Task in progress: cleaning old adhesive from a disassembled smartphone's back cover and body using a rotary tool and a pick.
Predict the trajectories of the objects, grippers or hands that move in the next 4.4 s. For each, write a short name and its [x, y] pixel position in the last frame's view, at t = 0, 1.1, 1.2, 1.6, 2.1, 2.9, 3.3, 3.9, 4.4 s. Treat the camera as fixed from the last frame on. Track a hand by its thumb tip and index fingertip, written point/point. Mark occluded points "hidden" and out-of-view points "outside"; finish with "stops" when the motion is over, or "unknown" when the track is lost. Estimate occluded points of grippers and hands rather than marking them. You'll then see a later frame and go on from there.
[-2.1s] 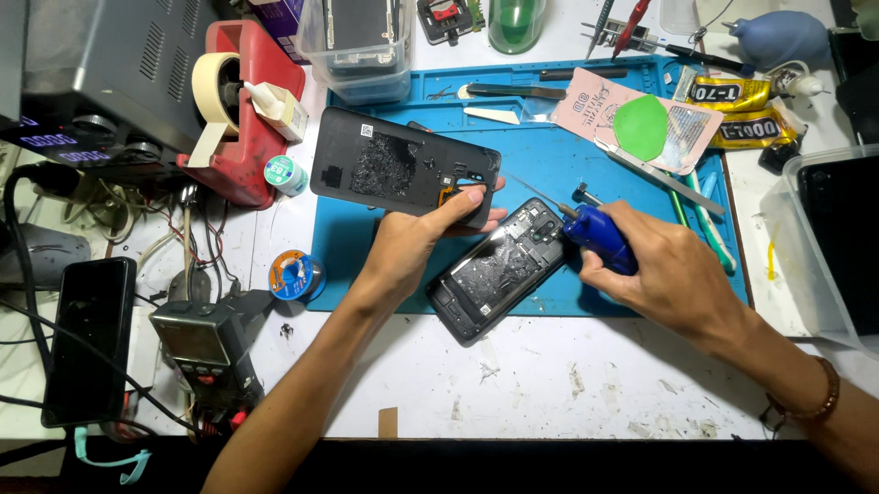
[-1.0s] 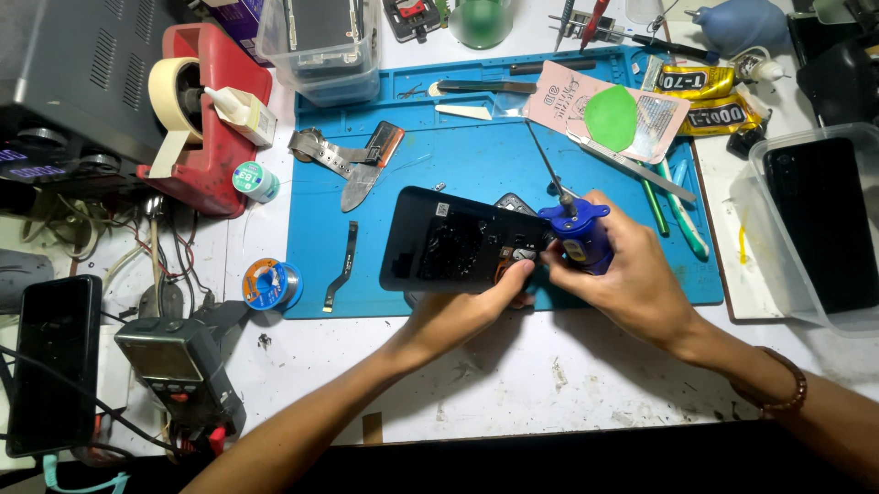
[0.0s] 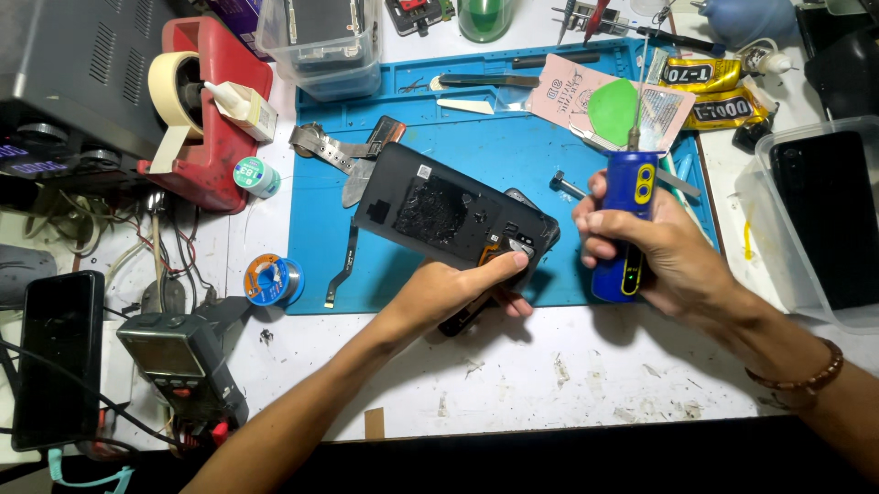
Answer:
black smartphone back cover: [452, 215] [395, 186] [390, 177] [375, 156] [351, 153] stops
blue rotary tool: [625, 220] [614, 212] [608, 214] [604, 217] [567, 244] stops
left hand: [524, 256]/[525, 308] [466, 189]/[503, 238] [471, 188]/[490, 240] [461, 188]/[489, 174] [432, 168]/[455, 213] [444, 168]/[461, 167] stops
right hand: [583, 225]/[597, 193] [564, 241]/[581, 210] [556, 248]/[585, 225] [557, 246]/[571, 233] [547, 269]/[552, 233] stops

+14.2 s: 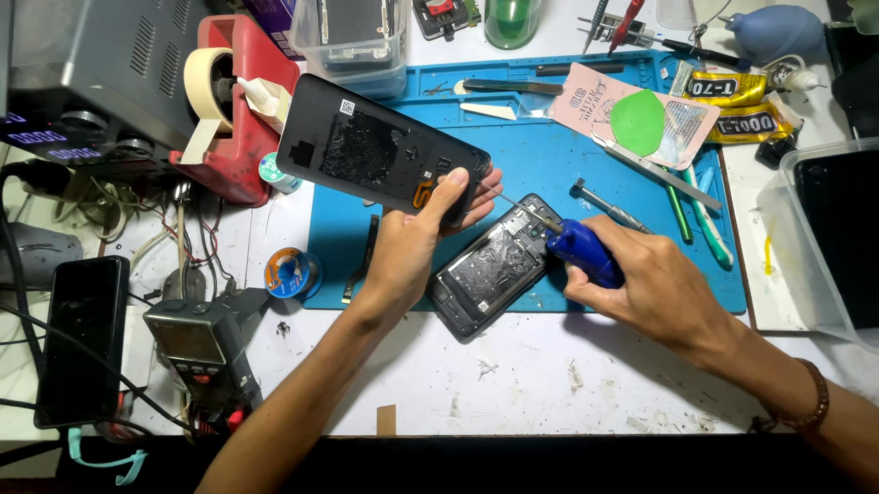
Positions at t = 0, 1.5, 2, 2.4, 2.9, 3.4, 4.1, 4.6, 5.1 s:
black smartphone back cover: [383, 150] [451, 183] [477, 196] [498, 198] [503, 200] [467, 182] [473, 224] [510, 311] [485, 301]
blue rotary tool: [584, 252] [600, 231] stops
left hand: [469, 170]/[487, 172] [523, 228]/[509, 263] [536, 253]/[529, 280] [530, 269]/[521, 290] [542, 271]/[534, 293] [539, 235]/[526, 284] [565, 244]/[569, 287] [580, 324]/[590, 223] [542, 258]/[558, 211]
right hand: [565, 271]/[572, 238] [582, 256]/[585, 243] [568, 274]/[552, 280] [549, 280]/[556, 291] [558, 286]/[577, 307] [609, 245]/[618, 250] [579, 256]/[573, 246] [581, 255]/[584, 256] [558, 221]/[567, 228]

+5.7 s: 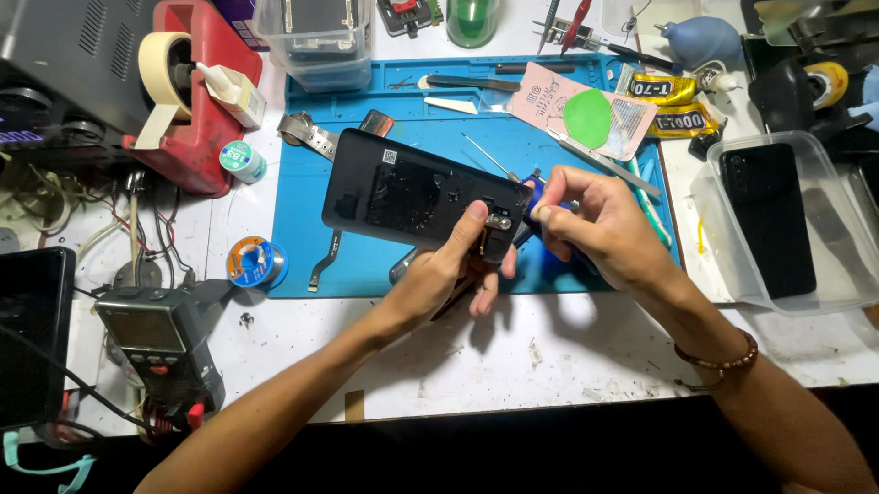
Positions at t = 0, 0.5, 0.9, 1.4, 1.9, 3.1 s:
black smartphone back cover: [426, 196] [413, 187] [435, 230] [471, 294] [422, 210] [421, 137]
left hand: [473, 203]/[511, 280] [458, 193]/[506, 271] [505, 222]/[502, 280] [508, 234]/[531, 226] [476, 213]/[516, 281] [478, 205]/[462, 247]
right hand: [538, 215]/[541, 220] [531, 205]/[527, 226] [519, 221]/[521, 221] [527, 227]/[529, 231] [529, 224]/[532, 228] [506, 232]/[496, 198]

